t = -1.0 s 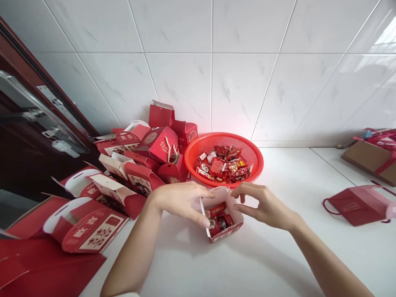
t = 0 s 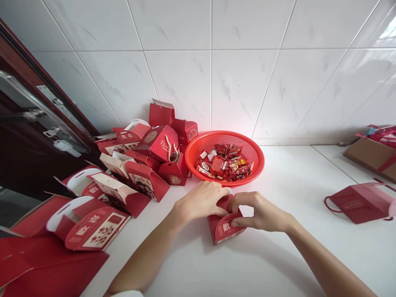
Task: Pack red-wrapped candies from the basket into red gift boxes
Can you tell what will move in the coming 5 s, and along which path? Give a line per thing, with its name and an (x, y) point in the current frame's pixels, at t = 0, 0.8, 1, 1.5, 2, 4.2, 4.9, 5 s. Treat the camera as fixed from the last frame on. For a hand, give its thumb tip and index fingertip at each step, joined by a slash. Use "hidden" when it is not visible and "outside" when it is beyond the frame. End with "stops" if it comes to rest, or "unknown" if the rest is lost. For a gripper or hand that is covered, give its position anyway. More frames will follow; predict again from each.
left hand: (229, 212)/(221, 206) (224, 205)/(227, 211) (220, 212)/(225, 214) (216, 222)/(211, 218) (215, 219)/(220, 218) (160, 167)/(165, 154) (85, 185)/(101, 171) (95, 190)/(113, 175)
right hand: (232, 221)/(238, 220) (231, 222)/(248, 215) (231, 220)/(248, 216) (227, 248)/(235, 227) (231, 256)/(235, 228) (332, 168)/(334, 160) (238, 223)/(230, 226) (238, 223)/(229, 228)

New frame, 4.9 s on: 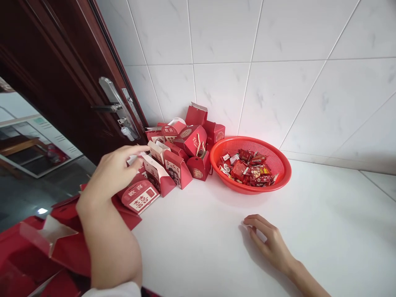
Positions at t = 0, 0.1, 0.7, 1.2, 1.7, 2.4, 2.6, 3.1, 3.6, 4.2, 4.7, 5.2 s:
red and white gift box with cartoon couple: (158, 176) (158, 176) (185, 191) (239, 213) (239, 215) (238, 214) (238, 216) (239, 202) (244, 202) (242, 208) stops
bunch of red-wrapped candies: hidden hidden hidden hidden hidden hidden hidden hidden hidden (254, 168) (255, 157) (243, 151)
left hand: (144, 158)/(152, 151) (147, 163)/(158, 156) (187, 167)/(186, 172) (250, 186)/(253, 183) (251, 196)/(253, 200) (247, 193)/(250, 197) (244, 202)/(246, 199) (224, 183)/(234, 193) (229, 192)/(239, 191) (241, 187)/(246, 187) (256, 161)/(252, 157) (245, 150)/(240, 152)
right hand: (252, 225)/(243, 227) (252, 226)/(242, 228) (253, 226)/(243, 226) (248, 225)/(253, 201) (254, 220)/(260, 197) (254, 227)/(245, 216) (252, 222)/(245, 212) (253, 208)/(251, 211) (265, 195)/(259, 195) (250, 174)/(249, 165) (256, 153)/(261, 156) (251, 178)/(245, 165)

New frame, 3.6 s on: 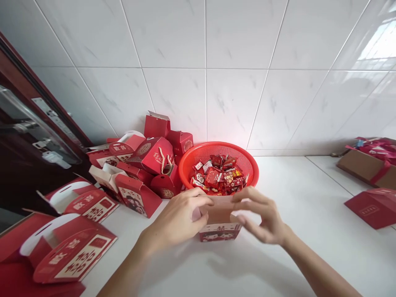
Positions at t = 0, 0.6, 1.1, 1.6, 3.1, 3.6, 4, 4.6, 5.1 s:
bunch of red-wrapped candies: hidden (227, 174) (226, 165) (213, 161) (209, 173) (208, 170) (212, 166) (200, 160) (202, 165)
left hand: (203, 213)/(214, 208) (213, 207)/(219, 204) (227, 170)/(223, 165) (214, 160)/(210, 161) (209, 166)/(202, 172) (208, 161)/(208, 164) (212, 158)/(210, 162) (201, 152)/(198, 159) (203, 157)/(194, 168)
right hand: (238, 210)/(233, 211) (224, 181)/(222, 172) (225, 162)/(231, 163) (226, 186)/(218, 172) (228, 160)/(228, 154) (227, 169)/(224, 166) (217, 169)/(215, 166) (215, 169)/(212, 167) (229, 162)/(226, 161)

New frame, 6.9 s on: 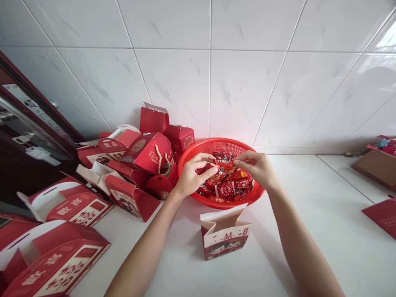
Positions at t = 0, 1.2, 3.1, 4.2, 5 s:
bunch of red-wrapped candies: (217, 167) (203, 165) (199, 163) (201, 163) (203, 163)
red and gold wrapped candy: hidden (225, 162) (217, 190) stops
left hand: (218, 169)/(218, 171) (206, 157)/(204, 159) (199, 153)/(197, 154) stops
right hand: (232, 161)/(234, 165) (227, 164)/(235, 175) (229, 159)/(230, 168) (225, 165)/(226, 159) (238, 172)/(226, 165)

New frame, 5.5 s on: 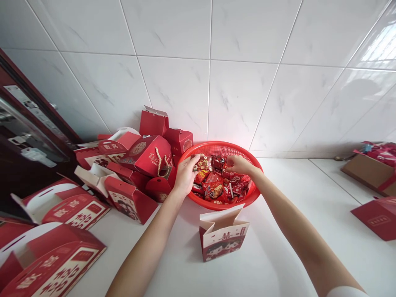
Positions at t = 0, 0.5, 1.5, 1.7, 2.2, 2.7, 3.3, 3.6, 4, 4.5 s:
bunch of red-wrapped candies: (203, 164) (207, 166) (210, 168) (210, 168) (211, 166) (208, 165) (212, 165) (212, 166) (213, 168) (216, 172)
left hand: (204, 154)/(201, 155) (211, 158)/(208, 163) (213, 159)/(210, 166) (212, 159)/(209, 166) (217, 167)/(210, 168) (214, 163)/(209, 164) (215, 164)/(210, 164) (214, 164)/(210, 165) (216, 167)/(211, 169) (218, 171)/(215, 170)
right hand: (226, 170)/(228, 168) (219, 157)/(221, 155) (221, 164)/(216, 161) (225, 163)/(216, 163) (220, 161)/(215, 156) (228, 151)/(224, 148) (228, 176)/(229, 174) (228, 173)/(231, 171) (230, 152)/(231, 153) (224, 156)/(226, 154)

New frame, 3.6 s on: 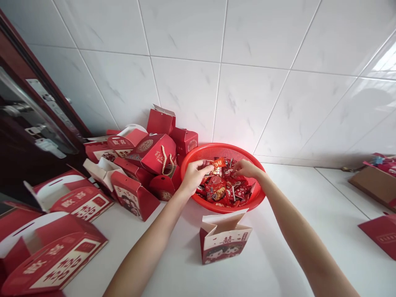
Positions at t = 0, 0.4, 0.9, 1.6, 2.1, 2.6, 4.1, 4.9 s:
bunch of red-wrapped candies: (217, 167) (218, 170) (220, 174) (222, 174) (218, 169) stops
left hand: (219, 166)/(214, 166) (221, 169)/(215, 170) (222, 173)/(219, 173) (223, 175)/(222, 174) (219, 169)/(215, 168) stops
right hand: (231, 176)/(234, 174) (235, 155)/(236, 156) (229, 159)/(231, 157) (225, 161)/(224, 160) (236, 169)/(229, 168) (228, 189)/(228, 185) (238, 184)/(231, 178) (231, 170)/(227, 170)

